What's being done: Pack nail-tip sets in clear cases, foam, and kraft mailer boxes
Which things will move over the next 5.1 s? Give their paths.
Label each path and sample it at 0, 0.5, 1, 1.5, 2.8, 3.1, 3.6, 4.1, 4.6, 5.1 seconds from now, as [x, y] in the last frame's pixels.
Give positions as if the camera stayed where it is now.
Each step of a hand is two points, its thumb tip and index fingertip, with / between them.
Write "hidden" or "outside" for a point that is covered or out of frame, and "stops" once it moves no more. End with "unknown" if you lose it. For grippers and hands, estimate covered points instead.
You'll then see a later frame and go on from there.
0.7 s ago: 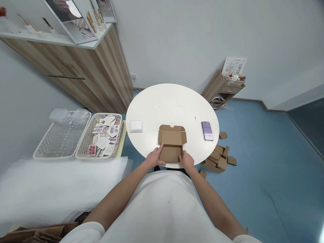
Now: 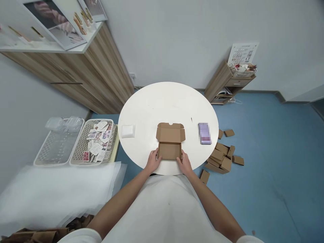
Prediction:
kraft mailer box: [170, 142] [175, 135] stops
white foam-wrapped packet: [128, 131] [128, 131] [128, 131] [128, 131] [130, 133] [137, 139] [164, 135] [176, 138] [174, 142] [174, 143]
left hand: [160, 156]/[158, 148] [166, 148]/[163, 140] [166, 147]/[164, 141] [164, 148]/[160, 143] [126, 136]/[127, 132] [132, 142]/[132, 138] [158, 139]/[158, 134] [173, 145]/[174, 136] [172, 150]/[171, 141] [172, 152]/[171, 144]
right hand: [178, 158]/[181, 150] [180, 152]/[187, 141] [180, 153]/[188, 141] [184, 152]/[192, 142] [129, 137]/[134, 133] [140, 143]/[142, 141] [169, 141]/[169, 138] [182, 144]/[180, 141] [178, 149]/[176, 144] [175, 154]/[175, 144]

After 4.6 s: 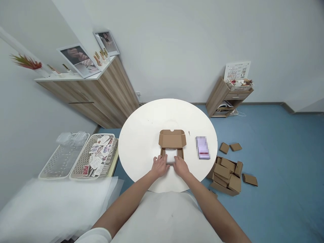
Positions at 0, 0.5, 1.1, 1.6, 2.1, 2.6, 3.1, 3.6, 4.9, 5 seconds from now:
kraft mailer box: [172, 146] [172, 146] [169, 151] [170, 152] [169, 151] [167, 157] [168, 164] [168, 166] [154, 167] [153, 167]
left hand: [169, 165]/[168, 155] [168, 168]/[168, 158] [156, 148]/[153, 145] [157, 145]/[159, 146] [155, 140]/[158, 143] [147, 144]/[158, 147] [157, 165]/[159, 163] [159, 175]/[157, 164] [143, 167]/[145, 159] [143, 167]/[145, 160]
right hand: [175, 164]/[173, 159] [172, 169]/[172, 159] [180, 151]/[185, 144] [180, 160]/[180, 153] [185, 141]/[181, 141] [189, 143]/[178, 147] [181, 165]/[179, 161] [175, 177]/[179, 165] [166, 165]/[166, 162] [166, 166]/[165, 161]

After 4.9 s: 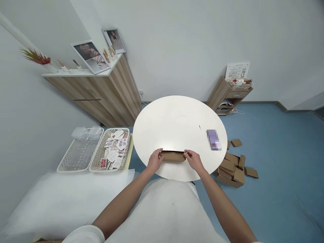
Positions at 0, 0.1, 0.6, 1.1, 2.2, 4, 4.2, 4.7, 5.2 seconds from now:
kraft mailer box: [173, 156] [173, 156] [172, 156] [172, 154] [180, 158] [267, 160] [256, 156] hidden hidden
left hand: [163, 157]/[164, 150] [163, 156]/[163, 150] [161, 149]/[163, 151] [161, 155]/[161, 150] [175, 167]/[170, 156] [261, 167]/[254, 152] [243, 164]/[238, 154] [202, 160]/[199, 155] [149, 175]/[145, 169]
right hand: [186, 154]/[184, 151] [185, 155]/[183, 151] [185, 155]/[182, 151] [184, 157]/[181, 151] [190, 165]/[192, 159] [272, 171]/[275, 169] [252, 170]/[252, 164] [218, 161]/[214, 157] [165, 167]/[162, 166]

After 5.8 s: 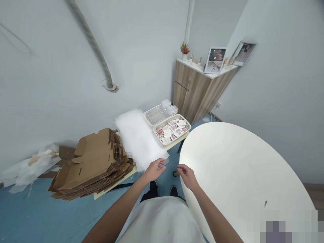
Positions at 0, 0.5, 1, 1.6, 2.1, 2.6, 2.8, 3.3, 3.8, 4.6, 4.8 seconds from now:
nail-tip set card: hidden hidden [166, 130] [167, 131] [165, 130] [166, 155] [174, 168] [205, 206] [230, 215] [230, 206] [224, 198]
left hand: [166, 166]/[166, 160] [158, 151]/[158, 147] [165, 137]/[163, 136] [167, 137]/[167, 136] [165, 135]/[163, 129] [162, 152]/[163, 148] [171, 162]/[172, 158] [201, 195]/[201, 194] [223, 214]/[223, 204] [224, 204]/[225, 191] [219, 201]/[221, 182]
right hand: [180, 169]/[177, 166] [159, 159]/[158, 155] [167, 139]/[167, 135] [168, 141]/[167, 134] [169, 136]/[169, 133] [170, 163]/[175, 157] [180, 178]/[186, 170] [214, 217]/[212, 211] [243, 222]/[238, 213] [228, 217]/[237, 205] [222, 208]/[232, 198]

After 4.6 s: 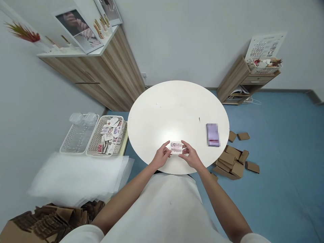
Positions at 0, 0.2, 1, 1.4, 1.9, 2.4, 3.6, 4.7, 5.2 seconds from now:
nail-tip set card: [176, 147] [170, 147] [144, 141] [141, 140] [139, 138] [137, 132] stops
left hand: [171, 151]/[170, 141] [167, 154]/[164, 138] [141, 147]/[141, 137] [139, 146]/[138, 138] [137, 151]/[138, 144] [135, 145]/[135, 137] [129, 167]/[127, 157] [86, 151]/[86, 146] [87, 127]/[85, 124]
right hand: [179, 155]/[181, 141] [174, 154]/[176, 140] [148, 146]/[147, 136] [147, 145]/[145, 136] [140, 153]/[141, 144] [138, 146]/[139, 137] [145, 162]/[144, 150] [86, 137]/[88, 133] [88, 120]/[90, 115]

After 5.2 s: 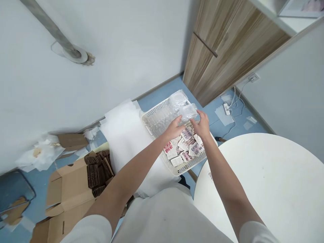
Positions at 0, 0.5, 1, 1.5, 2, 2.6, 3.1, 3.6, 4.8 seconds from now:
clear plastic case: [189, 112] [189, 111] [186, 125] [165, 179] [193, 234] outside outside outside outside
left hand: [185, 126]/[183, 115] [186, 122]/[186, 112] [182, 135]/[180, 123] [160, 181]/[159, 169] [189, 236]/[192, 217] outside outside outside outside
right hand: [192, 119]/[195, 111] [189, 118]/[194, 110] [187, 131]/[191, 122] [170, 194]/[171, 184] outside/[213, 230] outside outside outside outside

